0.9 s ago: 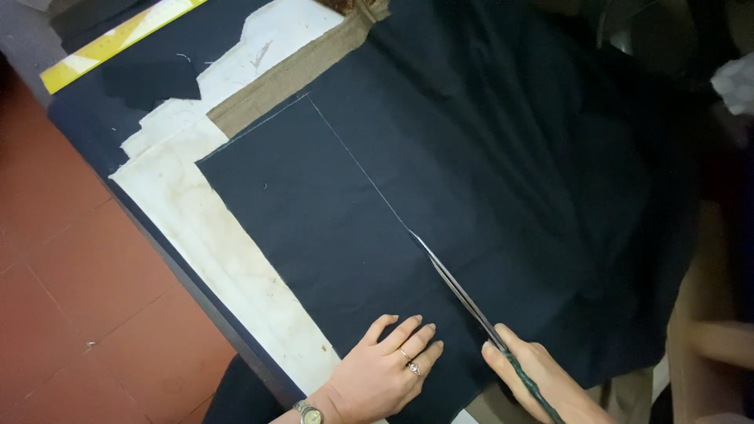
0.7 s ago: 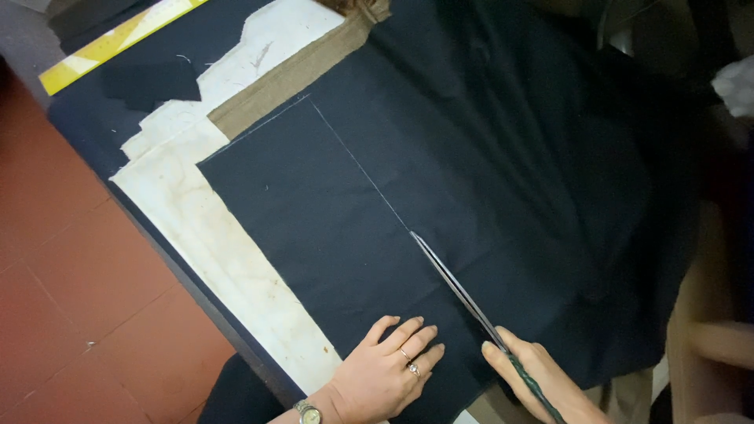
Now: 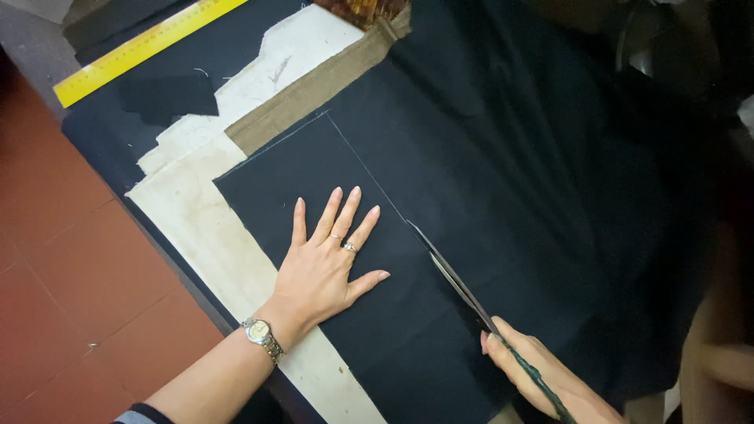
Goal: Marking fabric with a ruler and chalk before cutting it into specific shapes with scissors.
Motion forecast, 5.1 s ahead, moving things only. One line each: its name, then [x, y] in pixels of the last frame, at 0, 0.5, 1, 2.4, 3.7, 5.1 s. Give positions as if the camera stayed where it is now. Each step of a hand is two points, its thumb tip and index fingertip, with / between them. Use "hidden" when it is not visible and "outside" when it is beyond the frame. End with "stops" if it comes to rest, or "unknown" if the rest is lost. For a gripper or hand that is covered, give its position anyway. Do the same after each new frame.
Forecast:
green-handled tailor's scissors: [483, 316] [480, 314] [465, 289] [433, 253] [430, 242] [401, 208]
left hand: [390, 274]/[380, 207] [389, 271]/[379, 206] [390, 271]/[379, 204] [353, 219]/[333, 154] [352, 188]/[346, 133] [353, 188]/[327, 124]
right hand: [485, 333]/[480, 354] [475, 331]/[483, 353] [466, 302]/[477, 326] [434, 264]/[442, 297] [437, 259]/[432, 287] [407, 221]/[416, 253]

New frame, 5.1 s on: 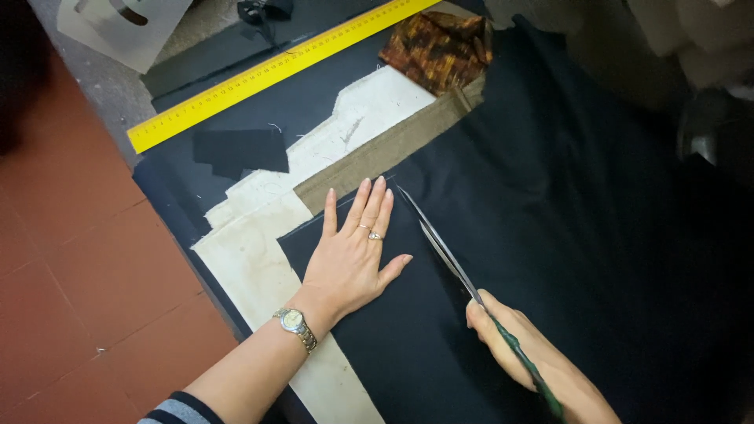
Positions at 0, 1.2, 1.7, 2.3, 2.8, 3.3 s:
green-handled tailor's scissors: [474, 294] [457, 278] [463, 302] outside outside outside
left hand: [414, 256]/[394, 190] [413, 258]/[389, 191] [411, 262]/[390, 196] [403, 253]/[394, 196] [401, 257]/[405, 213] [538, 327]/[551, 216]
right hand: [469, 298]/[477, 333] [449, 281]/[460, 315] [449, 337]/[474, 351] outside [719, 297]/outside unknown

